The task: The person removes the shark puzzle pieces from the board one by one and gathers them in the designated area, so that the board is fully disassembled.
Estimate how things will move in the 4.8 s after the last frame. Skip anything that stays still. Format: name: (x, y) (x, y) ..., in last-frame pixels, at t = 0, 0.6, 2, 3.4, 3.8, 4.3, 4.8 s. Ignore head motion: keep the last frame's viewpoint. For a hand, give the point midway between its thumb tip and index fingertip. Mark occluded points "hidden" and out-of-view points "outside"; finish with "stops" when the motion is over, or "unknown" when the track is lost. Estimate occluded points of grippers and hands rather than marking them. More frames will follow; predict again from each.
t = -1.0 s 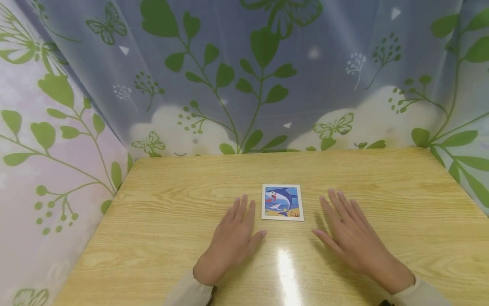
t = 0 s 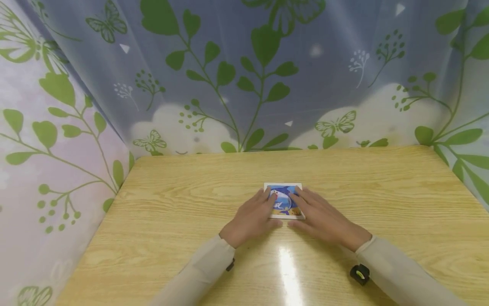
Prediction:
left hand: (277, 204) (275, 203) (269, 191) (269, 189) (269, 189) (268, 186) (268, 184)

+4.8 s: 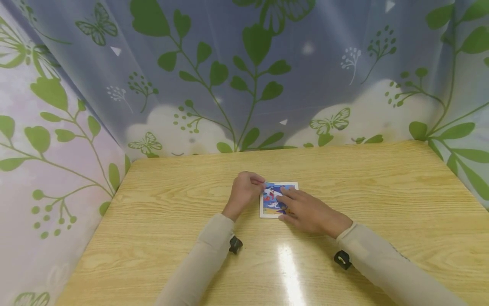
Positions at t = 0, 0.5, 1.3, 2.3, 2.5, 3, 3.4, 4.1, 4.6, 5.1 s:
blue and white shark-head puzzle piece: (269, 187) (248, 186) (219, 190) hidden hidden (220, 190) stops
left hand: (264, 183) (244, 181) (217, 185) (235, 185) (244, 187) (262, 194) (265, 197) (264, 197) (264, 192) (256, 190)

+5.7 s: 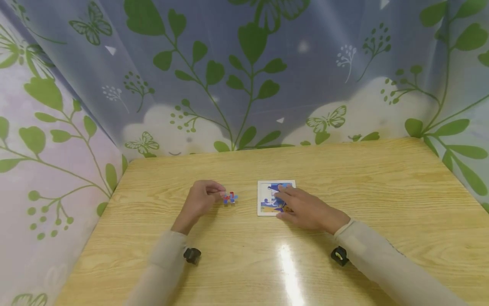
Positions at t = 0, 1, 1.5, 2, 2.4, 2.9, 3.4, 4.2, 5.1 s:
red and blue puzzle piece: (230, 198) (216, 202) stops
yellow and blue corner puzzle piece: (266, 208) (266, 208) (266, 208) (266, 208) (266, 208) (266, 208) (266, 207) (267, 206) (228, 206)
left hand: (227, 191) (214, 196) (215, 195) (230, 193) (250, 197) (262, 203) (263, 203) (261, 199) (226, 200)

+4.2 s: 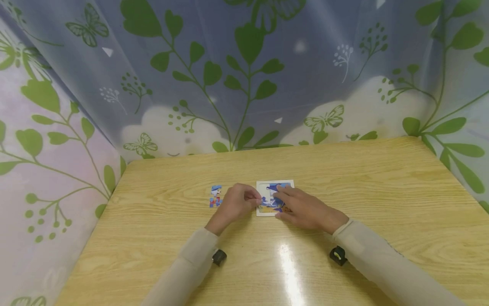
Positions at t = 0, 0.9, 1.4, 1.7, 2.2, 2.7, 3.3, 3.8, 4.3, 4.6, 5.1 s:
yellow and blue corner puzzle piece: (265, 206) (227, 207) (214, 210) stops
left hand: (259, 199) (225, 201) (213, 204) (212, 207) (213, 208) (218, 202) (243, 191) (260, 189) (266, 188) stops

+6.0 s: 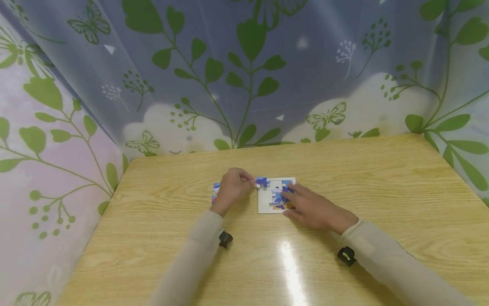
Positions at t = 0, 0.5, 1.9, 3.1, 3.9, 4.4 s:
dark blue shark-back puzzle piece: (261, 182) (242, 182) (235, 186) stops
left hand: (254, 181) (236, 182) (236, 184) (275, 193) (274, 189) (267, 186)

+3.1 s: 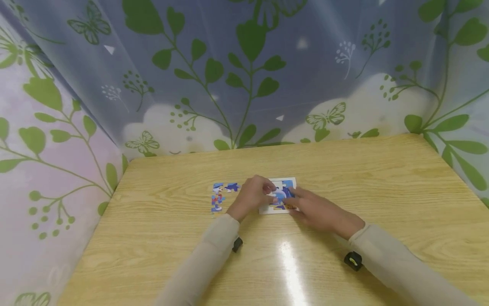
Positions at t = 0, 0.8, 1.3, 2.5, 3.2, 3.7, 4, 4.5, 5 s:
light blue and white center puzzle piece: (279, 196) (278, 194) (273, 191) (231, 199) stops
left hand: (275, 193) (274, 189) (267, 186) (229, 193) (232, 192) (252, 196) (266, 200) (274, 202) (274, 202)

